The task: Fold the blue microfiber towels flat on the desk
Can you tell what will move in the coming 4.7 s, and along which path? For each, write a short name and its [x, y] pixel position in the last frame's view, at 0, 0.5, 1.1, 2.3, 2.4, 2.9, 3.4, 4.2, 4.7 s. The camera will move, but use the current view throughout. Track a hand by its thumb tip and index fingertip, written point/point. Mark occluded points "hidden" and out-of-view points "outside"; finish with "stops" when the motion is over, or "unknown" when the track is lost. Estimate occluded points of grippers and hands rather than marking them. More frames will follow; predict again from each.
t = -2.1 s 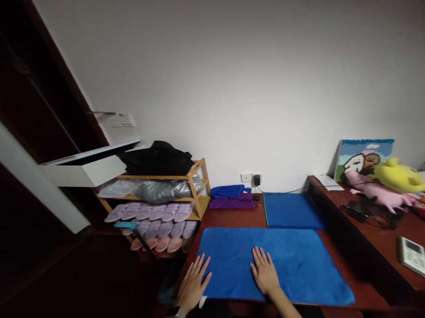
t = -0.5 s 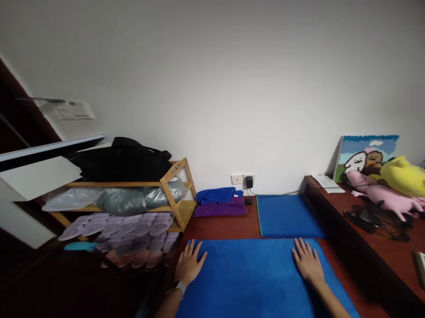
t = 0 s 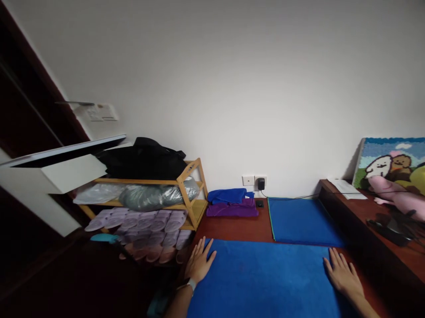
right hand: [326, 263]/[330, 251] [224, 261]/[228, 246] [325, 262]/[329, 250] [287, 258]/[290, 245] [311, 259]/[315, 246] [324, 261]/[330, 250] [230, 260]/[234, 245] [323, 261]/[329, 250] [261, 257]/[262, 243]

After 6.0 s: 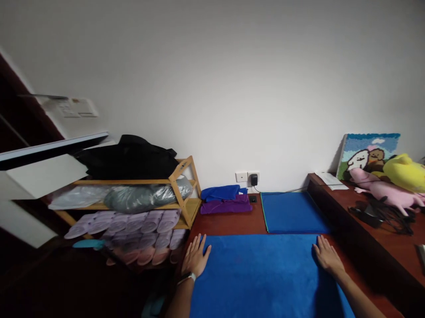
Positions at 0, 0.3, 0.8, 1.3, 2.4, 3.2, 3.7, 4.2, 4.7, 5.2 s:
left hand: [209, 247]/[204, 235] [209, 247]/[204, 235] [209, 247]/[204, 235] [213, 245]/[210, 232] [208, 250]/[207, 238] [204, 247]/[201, 235] [201, 250]/[198, 238] unknown
right hand: [314, 242]/[314, 234] [253, 243]/[256, 230] [284, 247]/[287, 236] [311, 247]/[314, 237] [312, 250]/[315, 238] [311, 246]/[315, 236] [312, 245]/[316, 235] [227, 294]/[227, 273] [329, 284]/[330, 268] [275, 277]/[277, 259]

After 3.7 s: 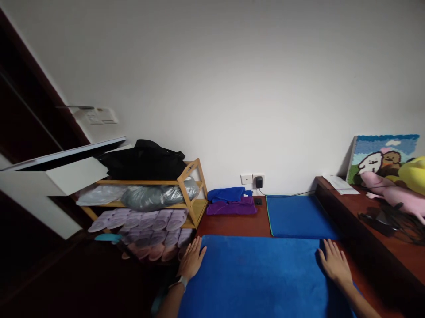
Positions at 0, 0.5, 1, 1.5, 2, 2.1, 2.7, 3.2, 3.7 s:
right hand: [319, 250]/[324, 240] [231, 293]/[231, 272] [337, 293]/[338, 276] [278, 280]/[281, 262] [334, 276]/[340, 263] [318, 269]/[322, 255] [272, 248]/[275, 236] [321, 248]/[322, 238] [266, 258]/[264, 242]

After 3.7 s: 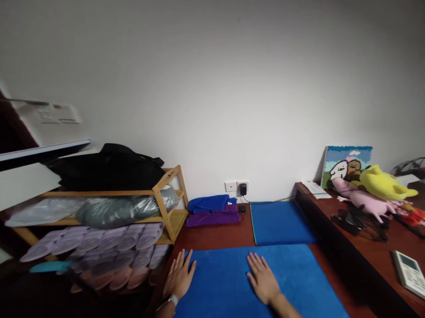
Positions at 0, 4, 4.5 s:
light blue microfiber towel: [252, 285] [189, 313] outside
left hand: [194, 262]/[190, 249] outside outside
right hand: [249, 272]/[248, 255] [181, 253]/[182, 254] [257, 238]/[253, 230]

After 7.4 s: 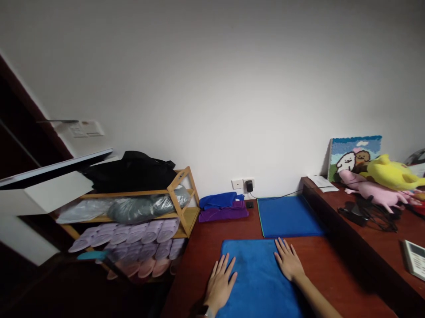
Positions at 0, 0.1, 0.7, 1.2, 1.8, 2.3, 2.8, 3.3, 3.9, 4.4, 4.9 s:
left hand: [235, 271]/[236, 255] [234, 274]/[234, 257] [274, 255]/[273, 242] [235, 252]/[232, 240] [260, 260]/[258, 245] [243, 274]/[244, 258] outside/[268, 295] [271, 313]/[273, 293] [230, 315]/[221, 298] [240, 285]/[234, 267] [230, 288]/[223, 270]
right hand: [274, 251]/[275, 238] [274, 250]/[275, 238] [275, 252]/[276, 240] [274, 249]/[277, 237] [275, 250]/[277, 238] [283, 269]/[283, 253] [284, 285]/[285, 266] [284, 304]/[284, 282] [285, 307]/[286, 285] [287, 310]/[284, 290] [280, 266]/[283, 252]

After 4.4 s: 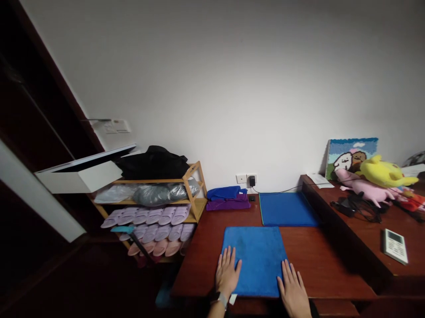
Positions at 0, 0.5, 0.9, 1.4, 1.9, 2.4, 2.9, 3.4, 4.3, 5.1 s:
left hand: [240, 260]/[236, 247] [232, 262]/[227, 249] [259, 253]/[259, 239] [229, 250]/[227, 239] [227, 253]/[224, 242] [270, 238]/[270, 229] [235, 232]/[231, 224] [239, 231]/[234, 223] [233, 237]/[229, 227] [266, 238]/[265, 228]
right hand: [279, 281]/[278, 268] [275, 248]/[279, 238] [276, 251]/[278, 240] [276, 250]/[278, 239] [271, 237]/[275, 228] stops

